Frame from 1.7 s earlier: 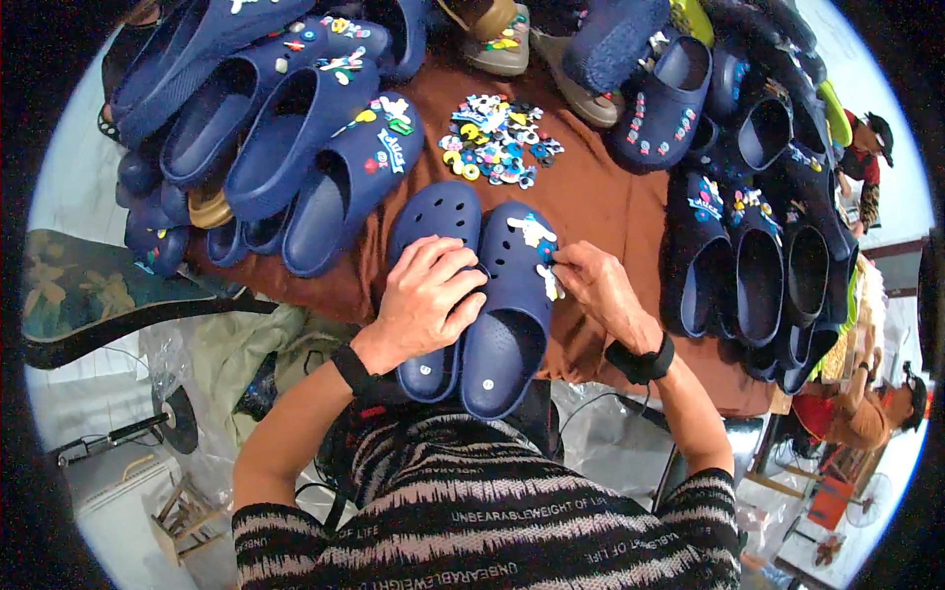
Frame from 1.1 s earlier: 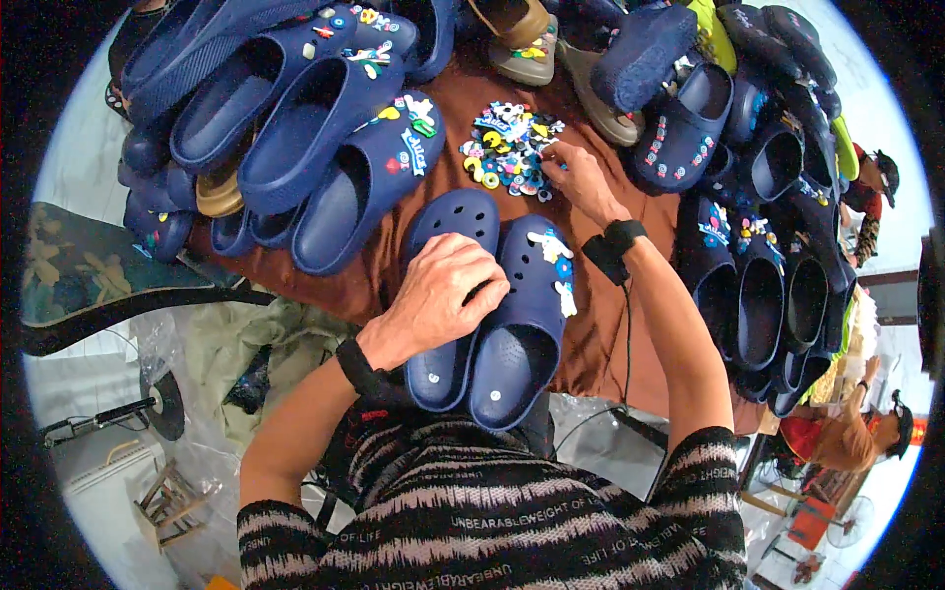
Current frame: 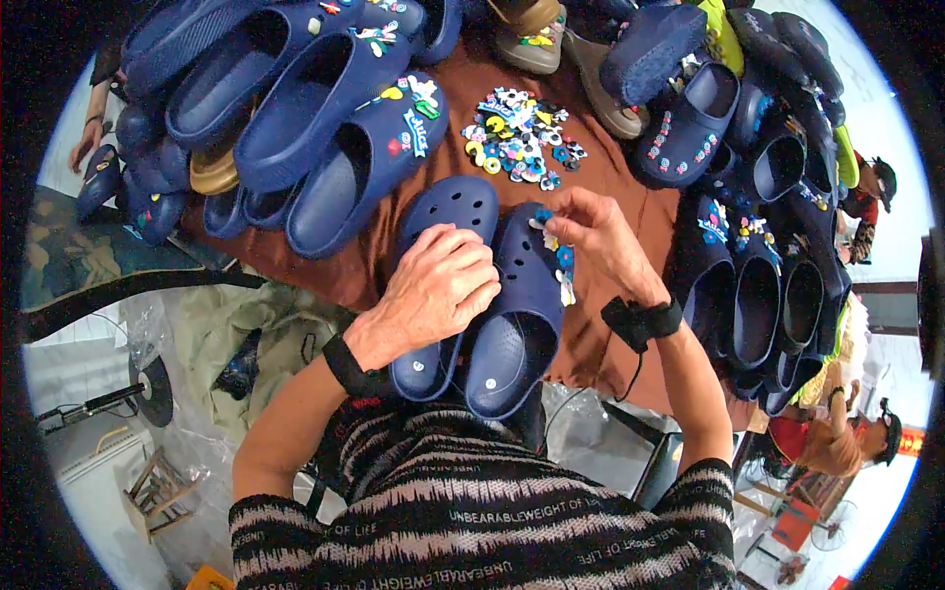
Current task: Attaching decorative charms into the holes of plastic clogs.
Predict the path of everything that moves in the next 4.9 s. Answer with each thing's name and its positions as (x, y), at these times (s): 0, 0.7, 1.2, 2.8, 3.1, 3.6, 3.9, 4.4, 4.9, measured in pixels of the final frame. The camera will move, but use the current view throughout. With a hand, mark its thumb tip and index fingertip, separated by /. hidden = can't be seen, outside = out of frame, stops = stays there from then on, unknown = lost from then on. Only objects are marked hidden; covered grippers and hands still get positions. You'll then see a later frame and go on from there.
blue flower charm: (542, 215) (515, 268) hidden (518, 262) stops
right hand: (547, 226)/(547, 217) (535, 271)/(526, 257) (535, 279)/(523, 269) (528, 237)/(539, 239) (526, 241)/(540, 230) (522, 248)/(552, 243) (531, 242)/(552, 236) (540, 257)/(535, 240) (551, 239)/(544, 233)

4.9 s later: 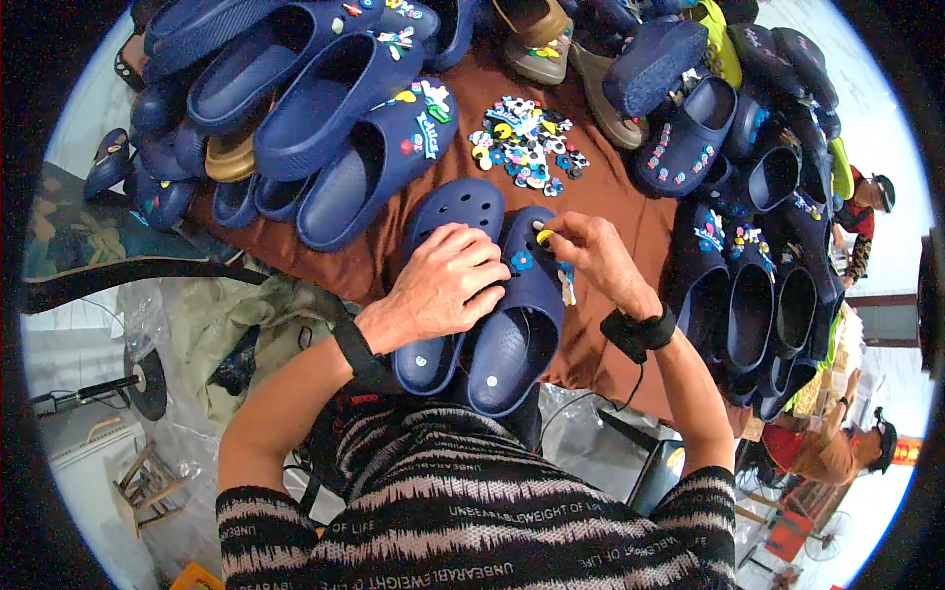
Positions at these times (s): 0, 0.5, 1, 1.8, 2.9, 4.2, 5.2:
round yellow and white charm: (545, 236) (529, 247) (530, 246) (526, 251) (528, 247) hidden (534, 249)
left hand: (498, 294)/(499, 276) (499, 294)/(500, 276) (514, 289)/(528, 263) (516, 292)/(522, 272) (516, 294)/(523, 271) (511, 282)/(517, 262) (526, 228)/(522, 215)
right hand: (553, 242)/(546, 236) (538, 257)/(536, 245) (543, 261)/(536, 247) (541, 268)/(530, 255) (544, 268)/(528, 256) (539, 257)/(530, 246) (577, 210)/(584, 206)

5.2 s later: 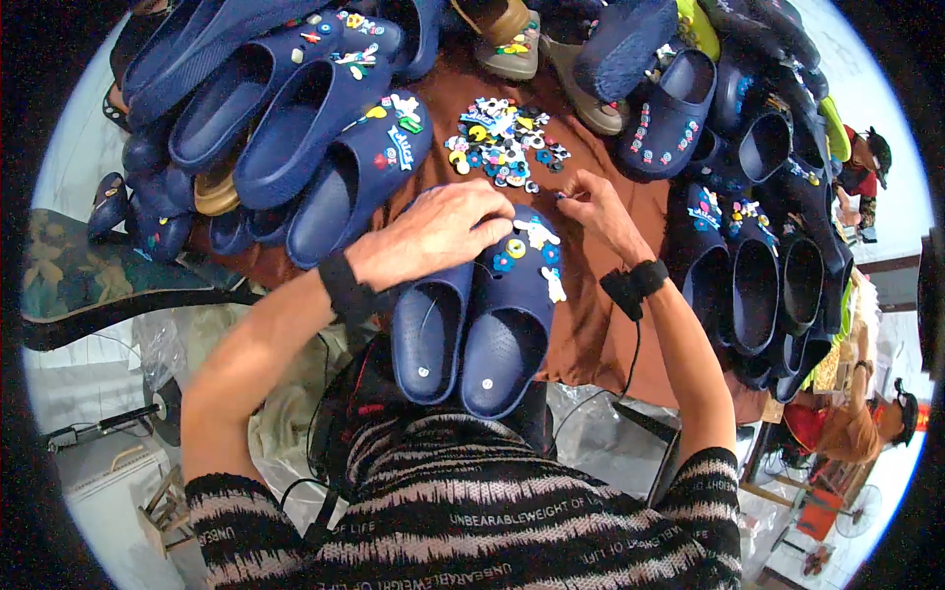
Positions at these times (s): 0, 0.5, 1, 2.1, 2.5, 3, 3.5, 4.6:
small round blue charm: (561, 195) (559, 215) (525, 219) hidden hidden hidden hidden (525, 223)
left hand: (504, 228)/(501, 215) (515, 223)/(518, 204) (516, 214)/(517, 202) (458, 292)/(463, 269) (482, 286)/(488, 258) (505, 284)/(512, 252) (516, 267)/(526, 237) (511, 261)/(513, 234)
right hand: (563, 203)/(569, 197) (559, 222)/(569, 223) (531, 232)/(530, 222) (540, 244)/(530, 236) (537, 247)/(520, 231) (532, 261)/(520, 236) (570, 242)/(563, 228) (532, 229)/(529, 219)

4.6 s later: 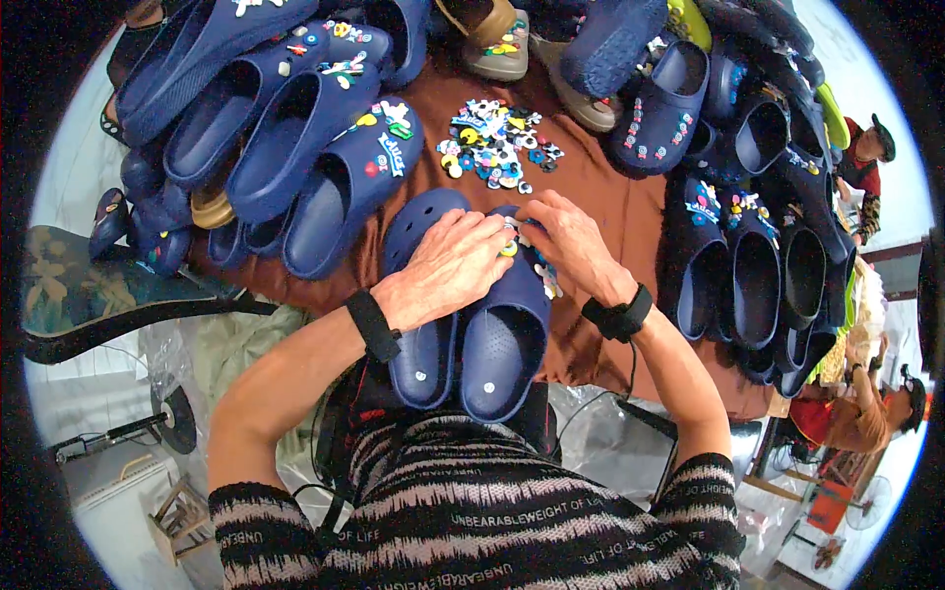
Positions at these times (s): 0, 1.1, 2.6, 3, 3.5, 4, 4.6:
small white and black charm: hidden hidden hidden hidden hidden (554, 157) (568, 265)
left hand: (505, 264)/(507, 237) (490, 258)/(495, 242) (478, 289)/(486, 265) (472, 284)/(482, 261) (481, 352)/(489, 308) (488, 360)/(495, 313) (489, 347)/(503, 307)
right hand: (526, 230)/(523, 220) (512, 230)/(521, 213) (532, 241)/(538, 215) (571, 248)/(566, 244) (561, 192)/(560, 185) (552, 162)/(558, 148) (570, 277)/(576, 273)

